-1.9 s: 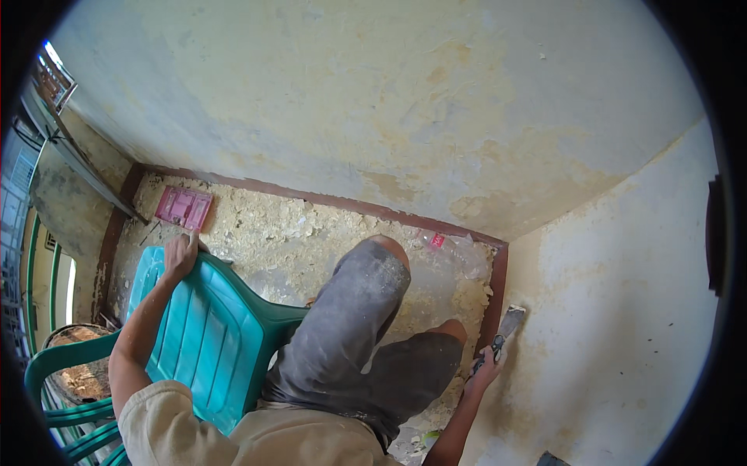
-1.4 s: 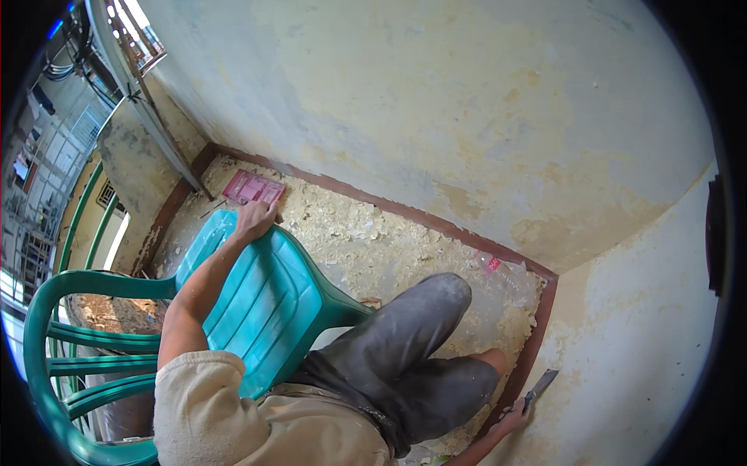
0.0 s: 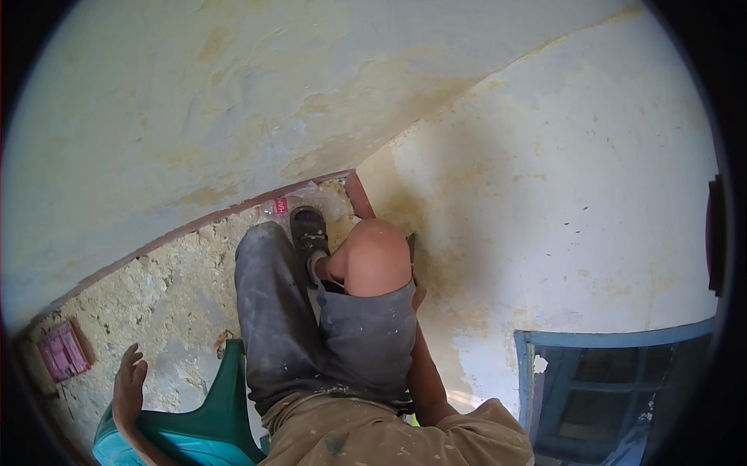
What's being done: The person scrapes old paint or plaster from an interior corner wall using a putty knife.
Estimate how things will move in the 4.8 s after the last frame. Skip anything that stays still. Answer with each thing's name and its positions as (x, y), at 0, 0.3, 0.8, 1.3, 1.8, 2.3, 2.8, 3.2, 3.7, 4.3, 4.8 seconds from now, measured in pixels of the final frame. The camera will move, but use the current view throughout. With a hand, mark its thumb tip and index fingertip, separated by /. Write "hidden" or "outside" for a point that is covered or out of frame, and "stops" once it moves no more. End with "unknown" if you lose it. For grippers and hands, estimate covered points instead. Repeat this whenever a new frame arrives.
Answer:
metal putty knife with dark handle: (412, 259) (392, 213) (419, 294) (425, 283) (427, 306) (393, 245) (423, 320) (408, 277) (418, 301) (412, 296) (405, 286)
left hand: (142, 362)/(135, 345) (129, 359)/(124, 345) (131, 363)/(124, 346) (135, 366)/(127, 348) (135, 365)/(127, 347) (131, 364)/(124, 348) (131, 363)/(124, 347) (129, 365)/(124, 348) stops
right hand: (412, 271)/(408, 274) (388, 226)/(386, 234) (412, 306)/(416, 304) (421, 292)/(417, 300) (424, 314)/(422, 319) (394, 258)/(393, 264) (419, 329)/(417, 331) (409, 287)/(411, 292) (416, 307)/(414, 313) (411, 303)/(409, 310) (402, 294)/(402, 301)

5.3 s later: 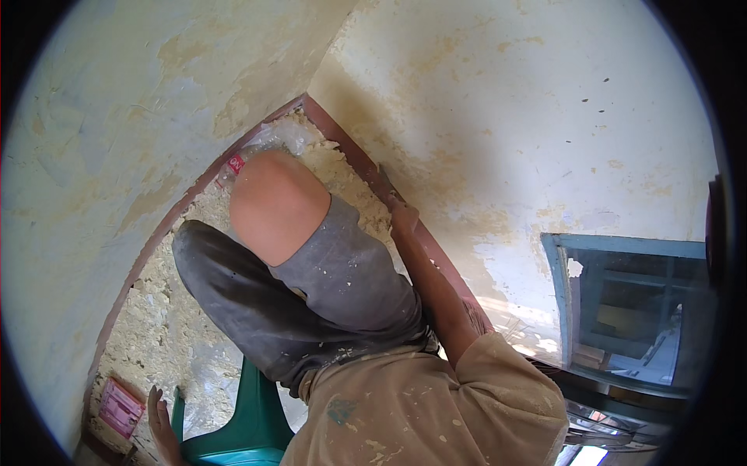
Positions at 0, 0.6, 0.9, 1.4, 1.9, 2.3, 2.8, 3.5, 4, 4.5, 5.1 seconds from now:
metal putty knife with dark handle: (389, 190) (404, 196) (397, 195) (377, 182) (416, 224) (417, 205) (418, 226) (418, 223) (379, 184) (348, 150) (386, 169)
right hand: (391, 199)/(392, 209) (396, 205)/(394, 215) (392, 203)/(389, 212) (382, 193)/(381, 202) (417, 218)/(413, 223) (419, 201)/(418, 206) (422, 236)/(423, 238) (415, 234)/(419, 233) (377, 193)/(382, 199) (347, 159)/(352, 167) (385, 181)/(382, 188)

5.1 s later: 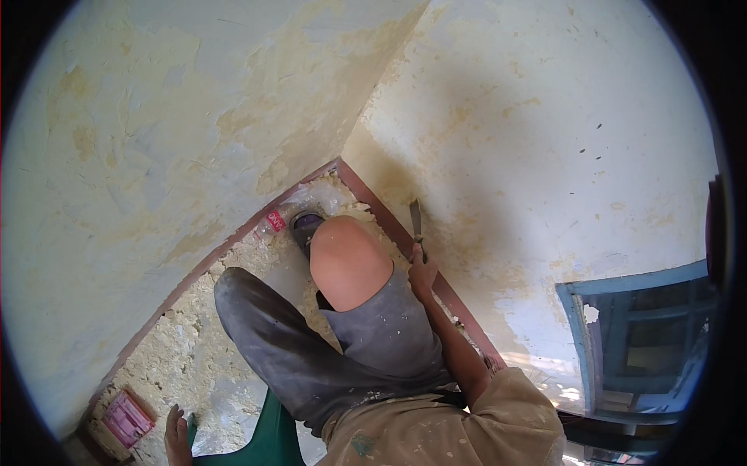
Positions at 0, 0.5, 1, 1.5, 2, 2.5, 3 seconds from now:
metal putty knife with dark handle: (418, 231) (430, 216) (420, 218) (425, 220) (384, 161) (382, 135) (372, 133)
right hand: (417, 242)/(414, 249) (428, 231)/(422, 247) (416, 231)/(412, 244) (426, 233)/(424, 230) (385, 167)/(383, 164) (384, 146)/(381, 147) (376, 143)/(373, 143)

